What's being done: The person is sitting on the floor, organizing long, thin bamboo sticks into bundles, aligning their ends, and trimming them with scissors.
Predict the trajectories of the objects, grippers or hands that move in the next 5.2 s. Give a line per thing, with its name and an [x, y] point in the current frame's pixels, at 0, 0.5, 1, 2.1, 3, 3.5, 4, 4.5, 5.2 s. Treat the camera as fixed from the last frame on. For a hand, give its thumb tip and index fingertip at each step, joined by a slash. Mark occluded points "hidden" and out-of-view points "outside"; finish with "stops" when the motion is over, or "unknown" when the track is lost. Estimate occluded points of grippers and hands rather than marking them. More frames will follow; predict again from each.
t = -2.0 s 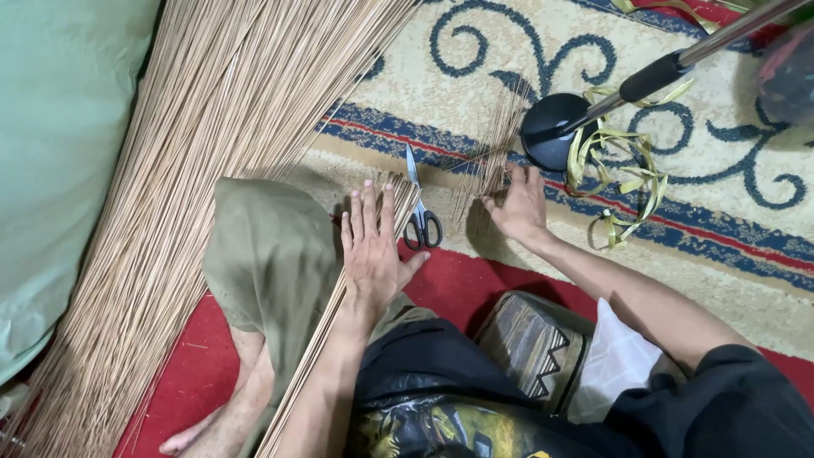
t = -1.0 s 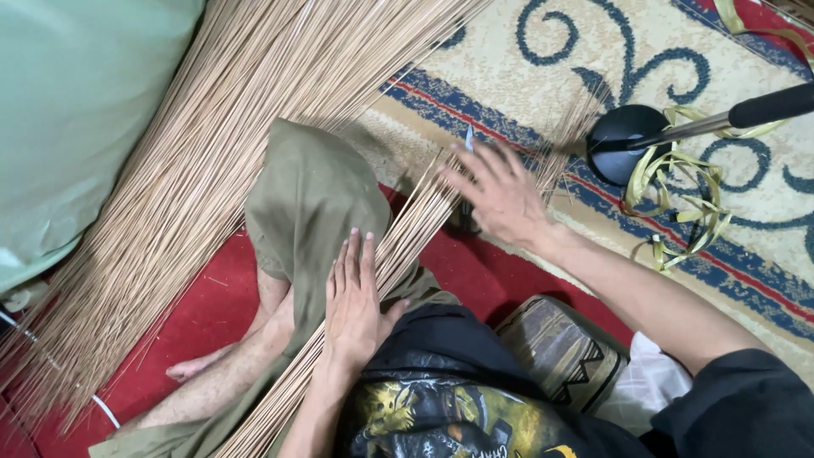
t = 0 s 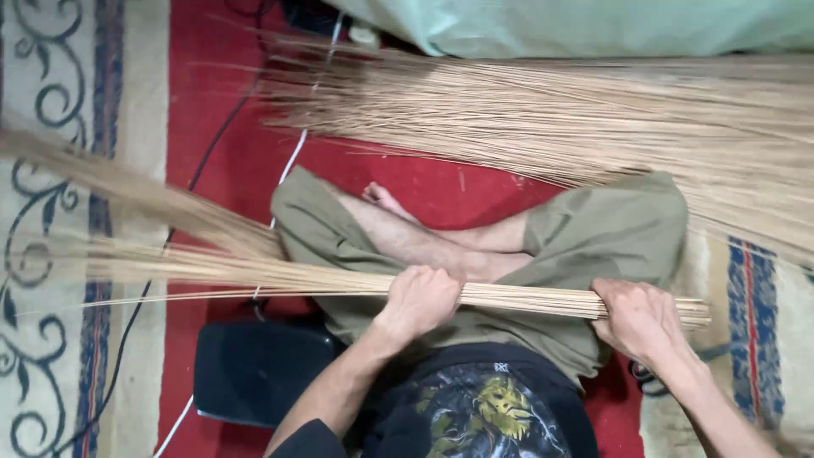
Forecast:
small bundle of trimmed bamboo sticks: [369, 284] [136, 250] [157, 222] [195, 227] [187, 235] [173, 213] [197, 190] [165, 207] [190, 191]
left hand: [452, 286]/[444, 290] [212, 274]/[147, 265] [165, 239]/[165, 249] [218, 262]/[189, 267] [240, 259]/[214, 271] [180, 230]/[141, 244] [213, 216]/[213, 222] [190, 229]/[186, 232] [447, 191]/[446, 159]
right hand: [603, 313]/[605, 303] [395, 292]/[394, 282] [222, 288]/[237, 282] [261, 284]/[234, 256] [252, 291]/[261, 278] [205, 262]/[220, 252] [234, 213]/[238, 193] [222, 236]/[210, 188] [518, 188]/[519, 157]

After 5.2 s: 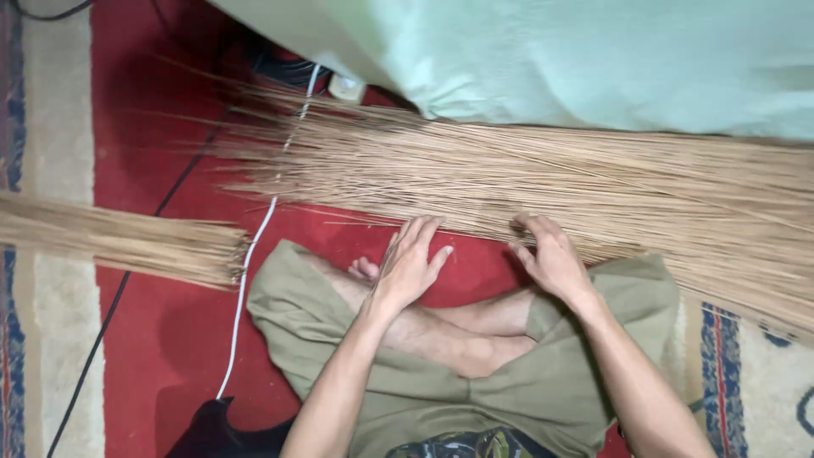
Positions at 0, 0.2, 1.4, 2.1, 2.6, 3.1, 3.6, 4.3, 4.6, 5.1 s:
large pile of long bamboo sticks: [560, 184] [560, 184] [607, 201] [590, 197] [585, 209] [599, 206] [581, 213] [602, 209] [602, 206] [596, 212]
left hand: [448, 250]/[446, 218] [480, 248]/[481, 216] [509, 218]/[504, 173] [517, 199]/[518, 177] [513, 199]/[504, 181] [507, 201]/[497, 184] [492, 231]/[486, 198] [503, 233]/[503, 193] [544, 233]/[546, 208] [501, 299]/[511, 280]
right hand: [514, 248]/[513, 219] [567, 244]/[570, 220] [623, 227]/[670, 194] [640, 215]/[679, 185] [641, 217]/[677, 189] [635, 217]/[665, 194] [607, 237]/[610, 207] [625, 224]/[622, 220] [630, 225]/[629, 225] [661, 332]/[654, 326]

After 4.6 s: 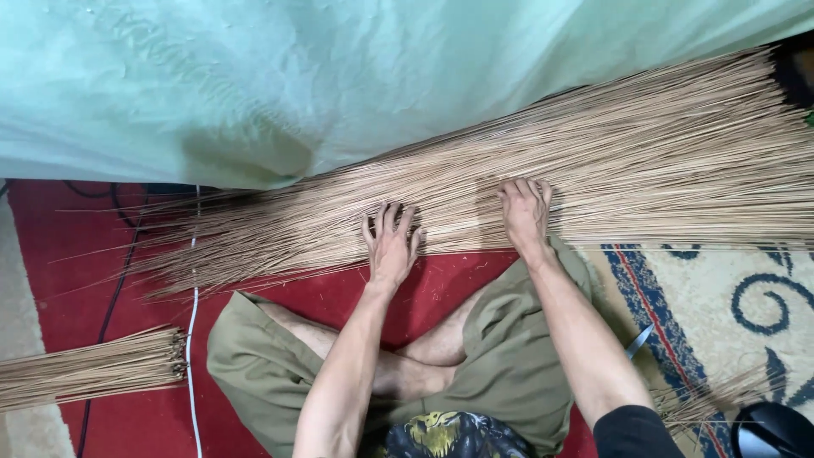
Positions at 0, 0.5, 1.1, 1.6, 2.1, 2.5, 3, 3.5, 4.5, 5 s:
single thin bamboo stick: hidden [422, 287] [411, 396] stops
single thin bamboo stick: hidden hidden hidden hidden hidden hidden [433, 316] [426, 402] [440, 395] [440, 395]
left hand: [420, 230]/[414, 208] [363, 310]/[362, 290] [342, 422]/[333, 407] [393, 270]/[390, 262] [399, 246]/[397, 240] [422, 259]/[416, 244] [395, 333]/[396, 327] [388, 430]/[379, 427] [395, 401]/[391, 368] [395, 281]/[388, 233]
right hand: [497, 192]/[498, 191] [528, 281]/[522, 277] [496, 395]/[497, 384] [491, 261]/[490, 248] [496, 227]/[495, 221] [493, 229]/[496, 228] [513, 312]/[512, 305] [495, 407]/[499, 383] [486, 398]/[484, 365] [501, 269]/[506, 213]

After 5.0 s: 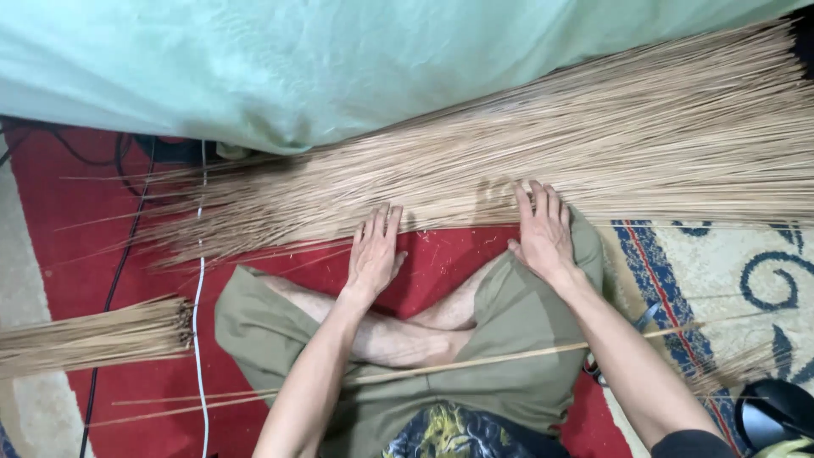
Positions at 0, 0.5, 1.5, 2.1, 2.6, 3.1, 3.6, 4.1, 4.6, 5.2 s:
large pile of long bamboo sticks: [490, 165] [468, 160] [457, 163] [458, 170] [463, 176] [463, 180] [465, 179] [463, 182] [461, 179] [450, 182]
left hand: [403, 255]/[398, 206] [409, 221]/[399, 143] [403, 208]/[397, 129] [401, 208]/[401, 151] [402, 195]/[410, 159] [401, 196]/[407, 169] [399, 191]/[406, 169] [420, 181]/[429, 199] [397, 146]/[422, 172] [407, 150]/[419, 177]
right hand: [511, 246]/[518, 189] [517, 200]/[492, 140] [519, 180]/[476, 124] [513, 180]/[468, 124] [507, 170]/[478, 136] [506, 177]/[473, 146] [505, 178]/[473, 147] [508, 184]/[483, 151] [480, 206]/[465, 149] [451, 203]/[446, 169]

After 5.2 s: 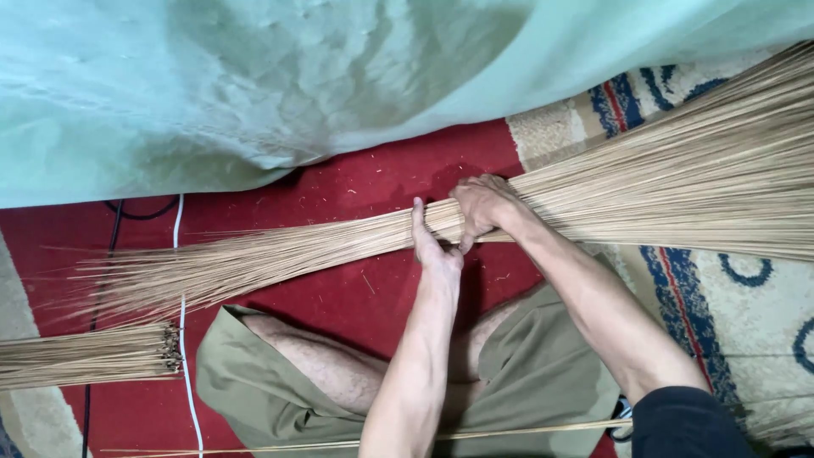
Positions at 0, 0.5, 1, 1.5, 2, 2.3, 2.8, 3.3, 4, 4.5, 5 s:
large pile of long bamboo sticks: [464, 216] [470, 220] [462, 224] [416, 224] [367, 232] [358, 230] [355, 219] [375, 206] [390, 202] [396, 215] [392, 221]
left hand: [419, 195]/[431, 217] [424, 201]/[436, 211] [432, 199]/[434, 219] [408, 185]/[406, 220] [295, 221]/[306, 223] [247, 224]/[260, 228] [306, 254]/[285, 272] [403, 263]/[399, 186] [417, 258]/[394, 201] [419, 249]/[390, 204] [402, 247]/[378, 201]
right hand: [466, 251]/[462, 209] [468, 254]/[462, 220] [467, 264]/[466, 221] [457, 258]/[438, 204] [353, 267]/[319, 209] [327, 277]/[269, 218] [369, 268]/[337, 201] [532, 265]/[509, 189] [521, 250]/[508, 180] [457, 222]/[476, 182] [465, 251]/[490, 208]

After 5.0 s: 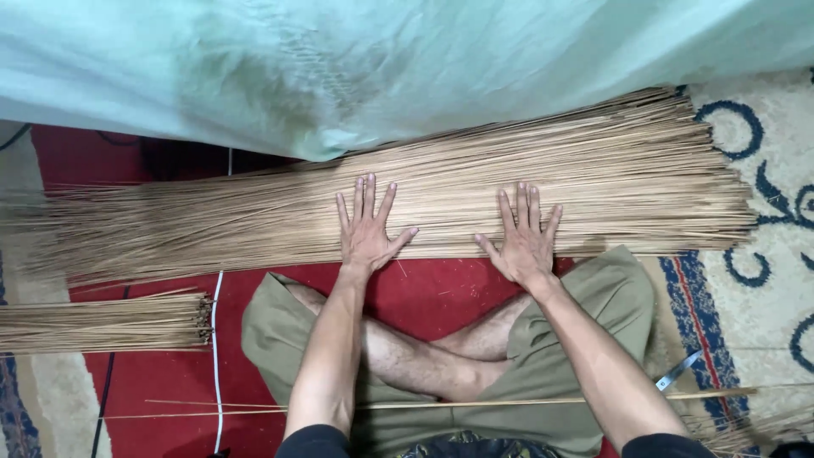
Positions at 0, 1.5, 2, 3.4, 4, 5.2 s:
left hand: [416, 229]/[394, 185] [421, 191]/[400, 144] [419, 239]/[397, 196] [411, 220]/[393, 174] [406, 209]/[391, 175] [421, 212]/[400, 152]
right hand: [477, 234]/[502, 193] [467, 174]/[497, 130] [468, 227]/[493, 185] [489, 177]/[491, 167] [460, 204]/[479, 164] [454, 190]/[489, 142]

